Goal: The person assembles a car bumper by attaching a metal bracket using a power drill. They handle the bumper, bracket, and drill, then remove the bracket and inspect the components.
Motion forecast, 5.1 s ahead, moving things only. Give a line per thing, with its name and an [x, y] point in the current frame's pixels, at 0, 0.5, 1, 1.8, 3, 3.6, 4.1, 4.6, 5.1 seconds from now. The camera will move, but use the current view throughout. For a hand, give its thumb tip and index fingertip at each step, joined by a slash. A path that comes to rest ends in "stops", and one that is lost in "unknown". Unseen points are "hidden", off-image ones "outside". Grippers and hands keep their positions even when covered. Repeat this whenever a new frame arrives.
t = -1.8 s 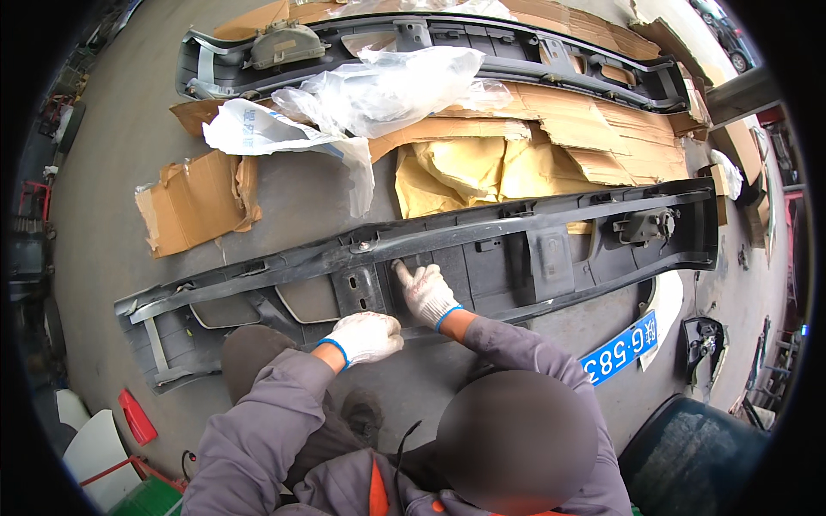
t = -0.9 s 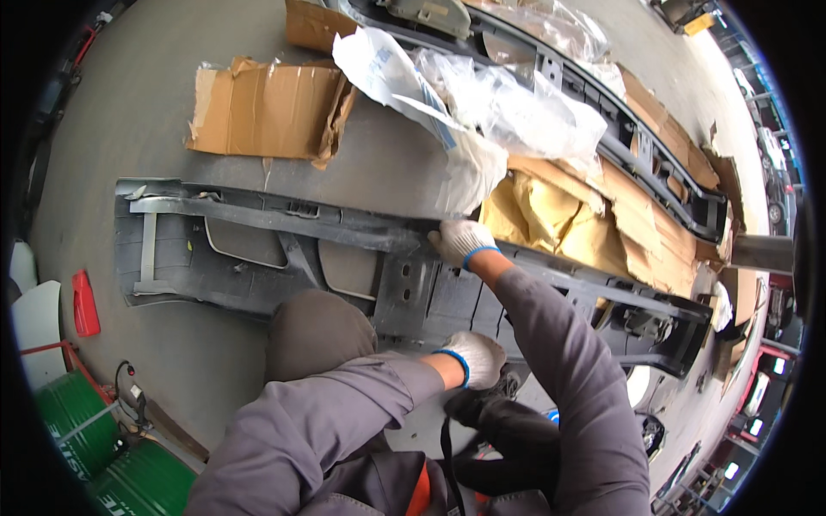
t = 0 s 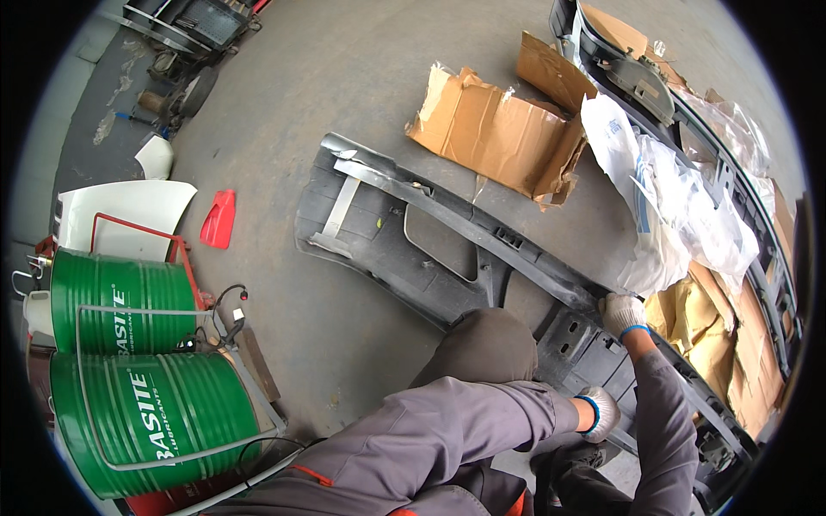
black car bumper: [568, 335] [567, 332] [611, 358] [613, 354] [600, 339] [624, 330] [623, 331] [636, 335] [635, 337]
red and black cordless drill: hidden hidden hidden hidden [555, 503] [546, 498] outside outside [636, 499]
left hand: [592, 431]/[595, 423] [594, 431]/[597, 423] [598, 423]/[592, 421] [594, 421]/[586, 413] [587, 412]/[584, 395] [585, 415]/[583, 398] [586, 417]/[583, 400] [600, 413]/[594, 399] [604, 411]/[596, 406]
right hand: [602, 300]/[612, 310] [603, 301]/[613, 311] [687, 389]/[691, 393] [651, 397]/[649, 408] [551, 513]/[550, 515] [530, 512]/outside [566, 511]/outside outside/[621, 509] [620, 504]/[635, 486]

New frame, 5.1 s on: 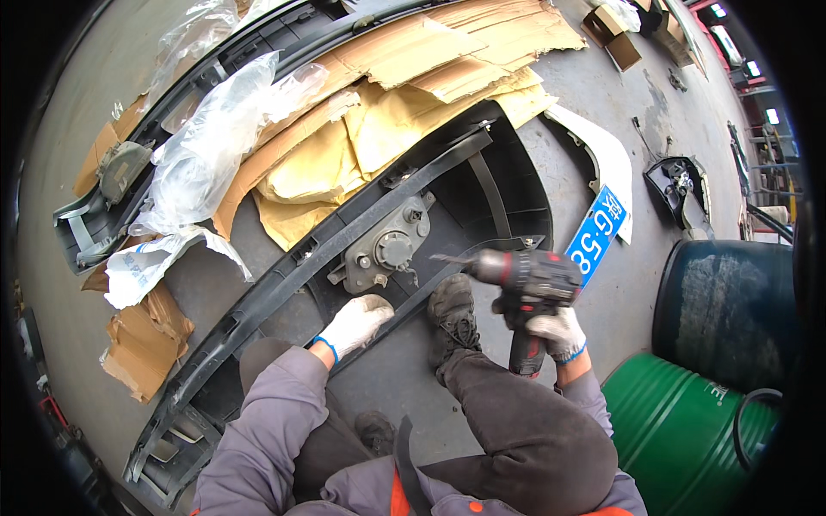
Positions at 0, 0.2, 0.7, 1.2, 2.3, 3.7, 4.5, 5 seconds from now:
red and black cordless drill: [532, 286] [507, 286] [496, 297] [448, 301] [435, 294] [447, 304] [444, 331] [483, 245]
left hand: [391, 312]/[391, 311] [391, 306]/[396, 304] [418, 290]/[422, 293] [394, 300]/[393, 314] [397, 316]/[401, 310] [395, 289]/[393, 283] [405, 271]/[409, 278] [372, 340]/[384, 345]
right hand: [519, 322]/[511, 284] [497, 328]/[496, 291] [484, 339]/[489, 295] [452, 325]/[457, 277] [437, 317]/[448, 269] [450, 324]/[450, 279] [461, 341]/[451, 301] [468, 277]/[479, 241]

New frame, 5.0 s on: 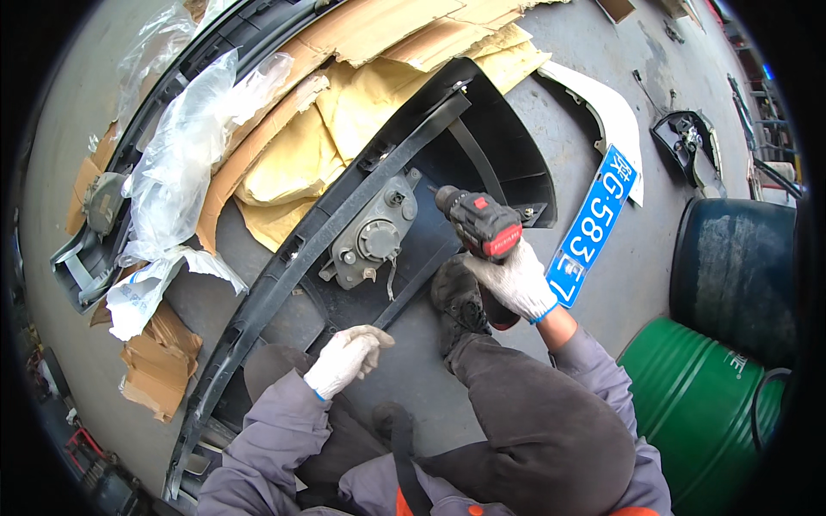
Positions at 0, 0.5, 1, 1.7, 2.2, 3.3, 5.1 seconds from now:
red and black cordless drill: [483, 227] [464, 197] [458, 177] [451, 159] [449, 176] [471, 192] [334, 320]
left hand: [374, 339]/[388, 342] [397, 320]/[400, 323] [400, 318]/[400, 325] [403, 317]/[400, 324] [403, 318]/[400, 323] [403, 315]/[399, 324] [417, 329]/[409, 297]
right hand: [468, 264]/[478, 222] [452, 230]/[462, 199] [450, 211]/[460, 182] [454, 193]/[459, 177] [453, 207]/[464, 180] [464, 229]/[469, 201] [378, 332]/[352, 281]

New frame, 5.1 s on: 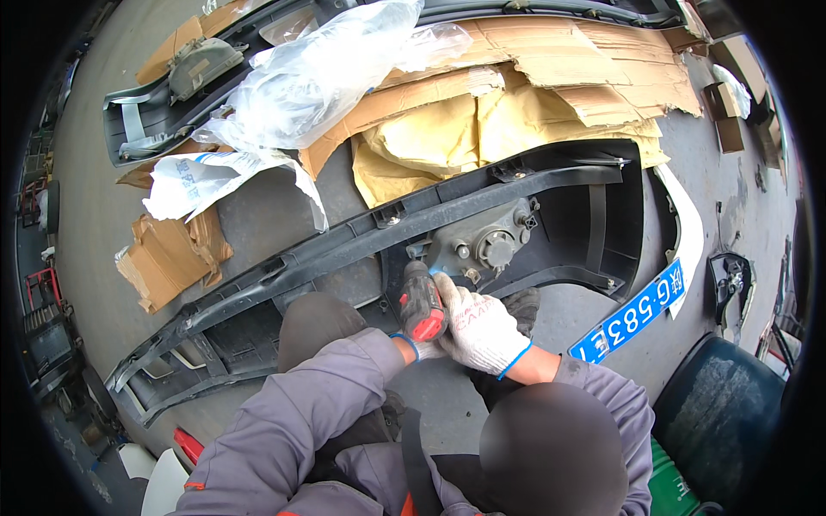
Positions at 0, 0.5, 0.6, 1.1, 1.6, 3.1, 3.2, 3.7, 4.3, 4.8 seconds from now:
red and black cordless drill: [421, 304] [424, 291] [431, 281] [424, 293] [433, 299] [553, 369] [553, 374] [537, 362] stops
left hand: [459, 339]/[467, 307] [462, 332]/[471, 306] [462, 330]/[471, 308] [456, 321]/[465, 299] [436, 324]/[430, 315] [385, 253]/[400, 262] [388, 256]/[403, 260] [402, 257]/[415, 261] [424, 270]/[447, 285] [402, 248]/[407, 268]
right hand: [443, 330]/[446, 273] [426, 320]/[455, 267] [420, 316]/[449, 263] [422, 326]/[450, 269] [441, 332]/[454, 273] [558, 370]/[561, 369] [550, 375]/[560, 373] [549, 293]/[560, 269] [541, 202]/[547, 206] [504, 261]/[537, 215]

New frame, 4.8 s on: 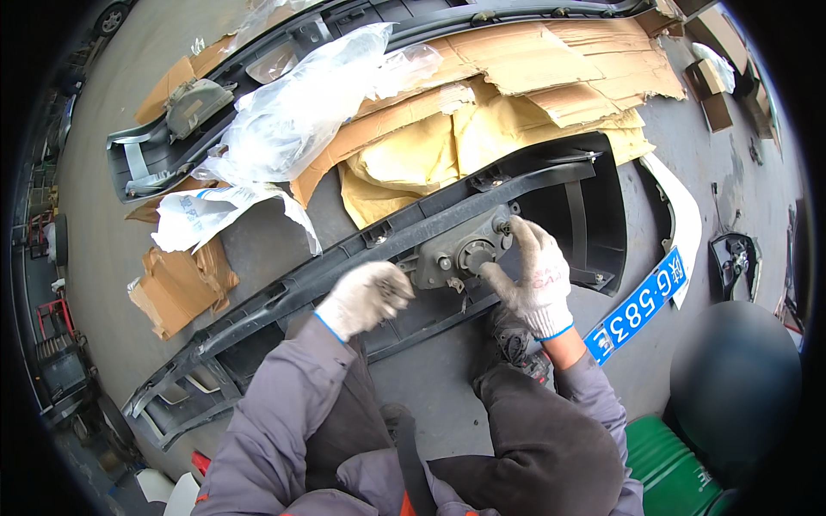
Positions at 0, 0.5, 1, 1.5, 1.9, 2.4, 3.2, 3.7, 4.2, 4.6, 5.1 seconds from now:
black car bumper: [374, 255] [358, 269] [384, 269] [394, 270] [397, 276] [393, 274] [397, 279] [393, 269] [398, 255] [389, 262] [392, 274]
gray fog lamp housing: [465, 252] [445, 260] [513, 295] [655, 344] [618, 313] [589, 308] [588, 312] [625, 305] [660, 311] [650, 304] [657, 323]
left hand: [392, 265]/[398, 283] [298, 258]/[295, 269] [299, 259]/[295, 269] [295, 256]/[289, 260] [293, 256]/[287, 260] [286, 259]/[280, 263] [292, 255]/[286, 258] [281, 259]/[272, 258] [288, 252]/[283, 256] stops
right hand: [487, 269]/[513, 221] [462, 274]/[453, 238] [537, 338]/[577, 269] [671, 382]/[669, 369] [636, 325]/[634, 321] [619, 300]/[612, 293] [604, 305]/[630, 302] [647, 312]/[637, 297] [685, 327]/[668, 294] [678, 320]/[663, 292] [683, 330]/[657, 284]

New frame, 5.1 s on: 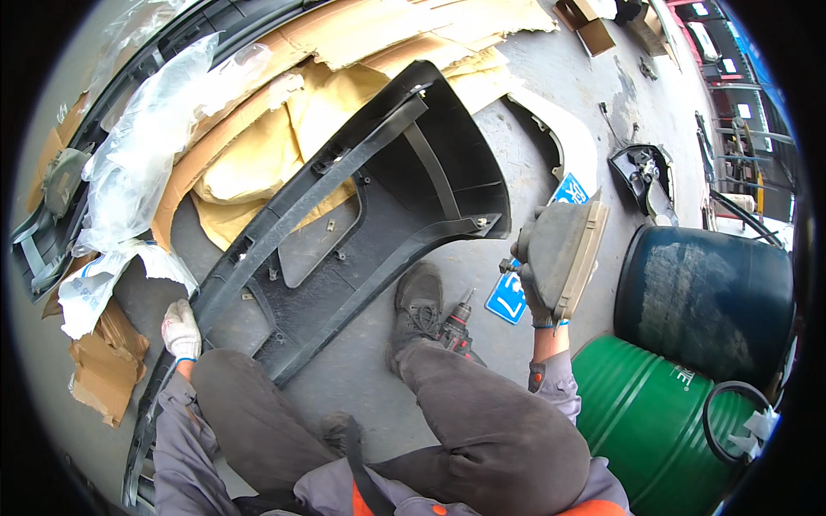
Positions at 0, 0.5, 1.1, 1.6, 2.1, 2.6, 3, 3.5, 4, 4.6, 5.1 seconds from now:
black car bumper: [275, 286] [275, 286] [276, 288] [274, 282] [273, 282] [267, 277] [262, 271] [264, 268] [271, 260] [269, 313] [283, 326]
red and black cordless drill: [456, 333] [456, 333] [456, 333] [456, 333] [456, 333] [456, 333] [453, 334] [504, 346] [535, 358] [527, 365] [519, 372]
gray fog lamp housing: [564, 255] [572, 228] [572, 215] [551, 193] [529, 181] [496, 178] [496, 178] [496, 178] [496, 178] [496, 178] hidden
left hand: [182, 299]/[178, 305] [181, 299]/[179, 302] [179, 300]/[179, 305] [180, 301]/[176, 305] [178, 302]/[177, 307] [176, 300]/[176, 306] [175, 295]/[174, 299] [175, 288]/[175, 292] [179, 284]/[178, 287] [208, 299]/[201, 305] [245, 303]/[244, 295]
right hand: [597, 255]/[553, 216] [601, 239]/[581, 215] [600, 222]/[578, 202] [581, 198]/[561, 188] [555, 180]/[543, 177] [507, 232]/[539, 231] [449, 361]/[469, 330] [487, 366]/[513, 345] [531, 346]/[540, 345] [403, 43]/[423, 28] [477, 103]/[474, 87]

